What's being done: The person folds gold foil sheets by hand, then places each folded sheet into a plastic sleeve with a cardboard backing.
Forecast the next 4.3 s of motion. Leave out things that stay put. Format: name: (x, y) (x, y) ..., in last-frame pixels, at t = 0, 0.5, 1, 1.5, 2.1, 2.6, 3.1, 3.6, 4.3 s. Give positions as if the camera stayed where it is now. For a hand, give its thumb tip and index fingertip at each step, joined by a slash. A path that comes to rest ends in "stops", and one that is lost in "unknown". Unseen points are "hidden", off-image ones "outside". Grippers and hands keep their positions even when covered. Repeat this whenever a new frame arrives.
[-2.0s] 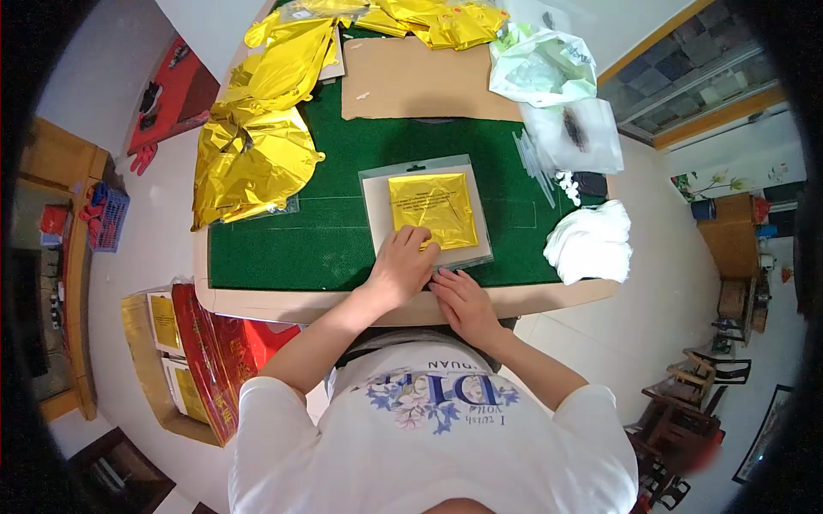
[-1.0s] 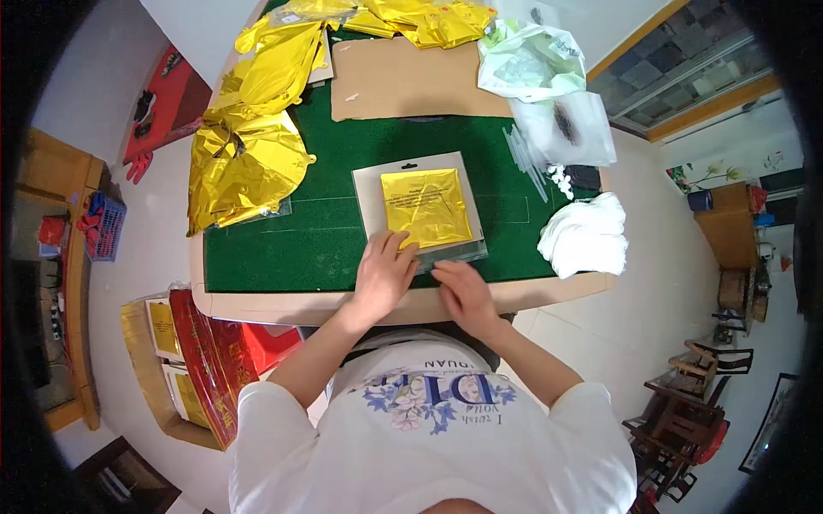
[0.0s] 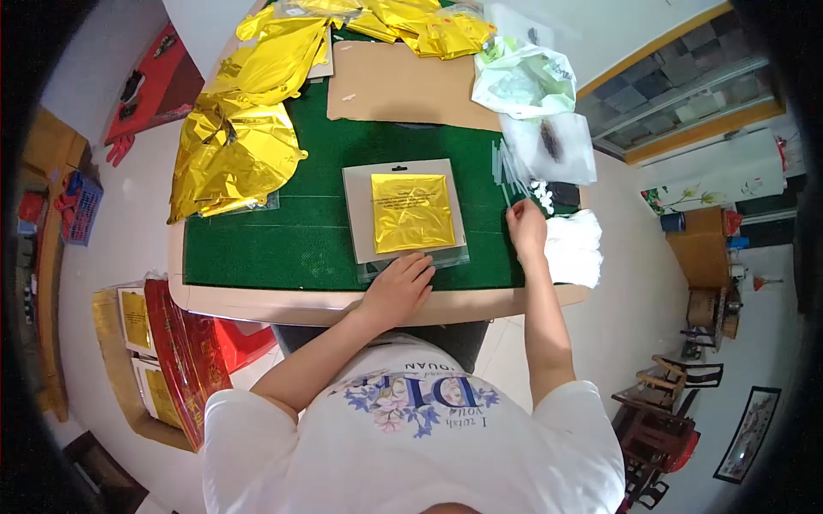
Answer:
plastic sleeve with cardboard and folded gold foil: (406, 213) (405, 213) (403, 212) (401, 211) (397, 211) (397, 210) (394, 205) (388, 190) (389, 192)
clear plastic straw: (505, 197) (460, 257) (458, 259) (464, 250) (460, 244) (456, 233) hidden hidden hidden
right hand: (510, 209)/(517, 211) (469, 275)/(473, 277) (467, 275)/(472, 277) (466, 258)/(470, 250) (462, 261)/(464, 254) (472, 249)/(467, 240) (462, 248)/(455, 229) (450, 225)/(451, 233) (453, 225)/(447, 237)

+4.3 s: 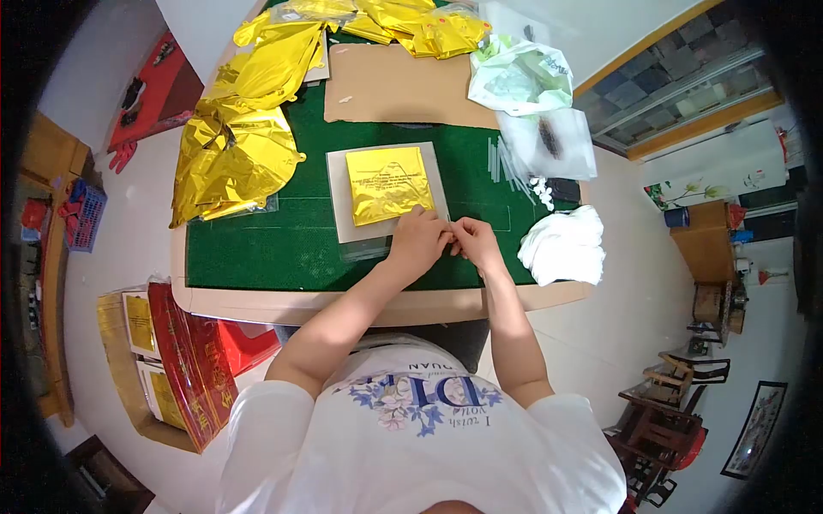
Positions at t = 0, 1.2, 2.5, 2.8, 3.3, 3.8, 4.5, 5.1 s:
plastic sleeve with cardboard and folded gold foil: (387, 191) (390, 187) (389, 186) (393, 189) (402, 202) stops
left hand: (447, 239)/(444, 234) (166, 222)/(178, 227) (151, 177)/(146, 172) (388, 271)/(392, 239) (381, 253)/(384, 243) (374, 243)/(371, 238) (372, 240)/(373, 236) (358, 234)/(362, 224)
right hand: (451, 223)/(446, 235) (453, 222)/(452, 235) (453, 221)/(453, 235) (459, 224)/(462, 236) (457, 253)/(448, 225) (451, 242)/(452, 238) (457, 235)/(455, 227) (466, 234)/(458, 225)

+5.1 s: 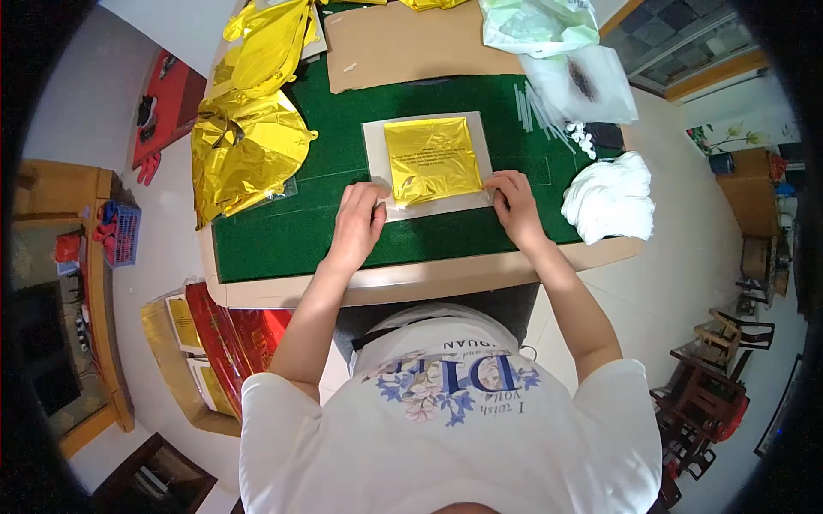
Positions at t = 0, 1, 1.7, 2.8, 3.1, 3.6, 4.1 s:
plastic sleeve with cardboard and folded gold foil: (428, 164) (418, 165) (180, 298) hidden hidden hidden hidden
left hand: (382, 206)/(383, 195) (376, 215)/(364, 191) (137, 328)/(134, 318) (236, 210)/(233, 195) (254, 186)/(250, 187) (259, 168)/(255, 164) (268, 198)/(270, 195)
right hand: (500, 192)/(491, 183) (508, 209)/(507, 186) (478, 218)/(470, 195) (476, 220)/(468, 197) (477, 219)/(471, 195) (422, 212)/(409, 185) (320, 198)/(296, 173)

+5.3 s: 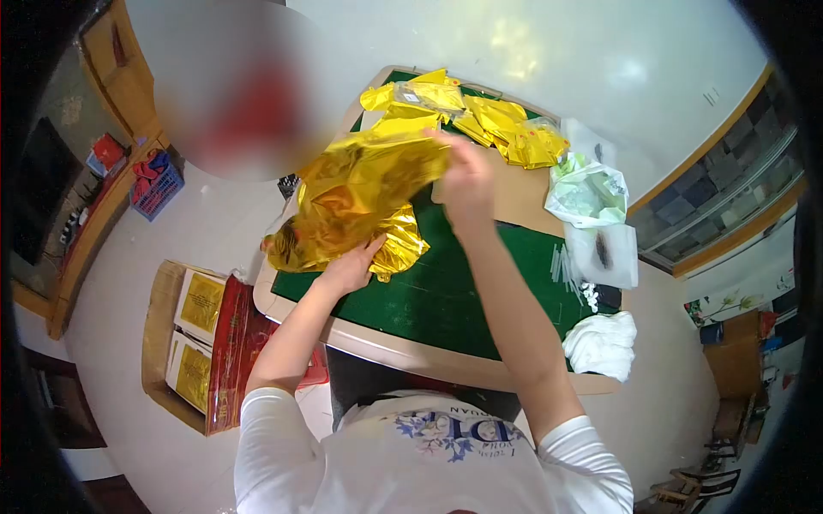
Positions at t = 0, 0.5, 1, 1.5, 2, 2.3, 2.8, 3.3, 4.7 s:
gold foil letter balloon: (360, 186) (521, 236) (488, 285) (486, 284) (487, 285) (487, 282) (486, 287) (492, 266) (515, 270)
gold foil letter balloon: (392, 242) (338, 216) (348, 223) (350, 224) (347, 214) (360, 200) (353, 213) stops
left hand: (367, 273)/(383, 236) (362, 265)/(380, 235) (319, 268)/(336, 235) (299, 261)/(311, 227) (321, 197)/(323, 196) (377, 155)/(390, 137) (415, 266)/(435, 243) (450, 303)/(459, 278) (364, 256)/(383, 226)
right hand: (453, 161)/(428, 138) (572, 307)/(567, 296) (530, 341)/(531, 333) (530, 341)/(531, 333) (529, 340)/(530, 334) (530, 342)/(531, 332) (527, 339)/(530, 335) (558, 263)/(554, 249) (563, 254)/(561, 251)

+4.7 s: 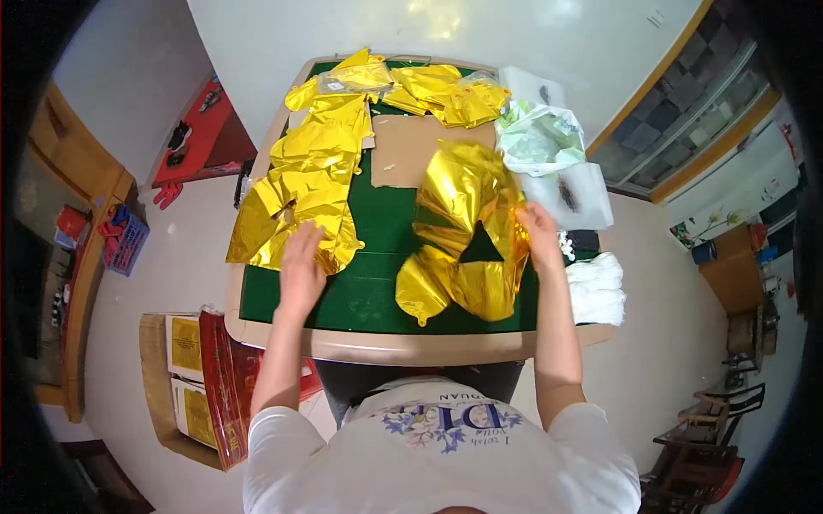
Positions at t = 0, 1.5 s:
gold foil letter balloon: (471, 238) (442, 239)
left hand: (310, 262)/(319, 228) (398, 209)/(394, 211)
right hand: (518, 210)/(516, 207) (493, 215)/(497, 213)

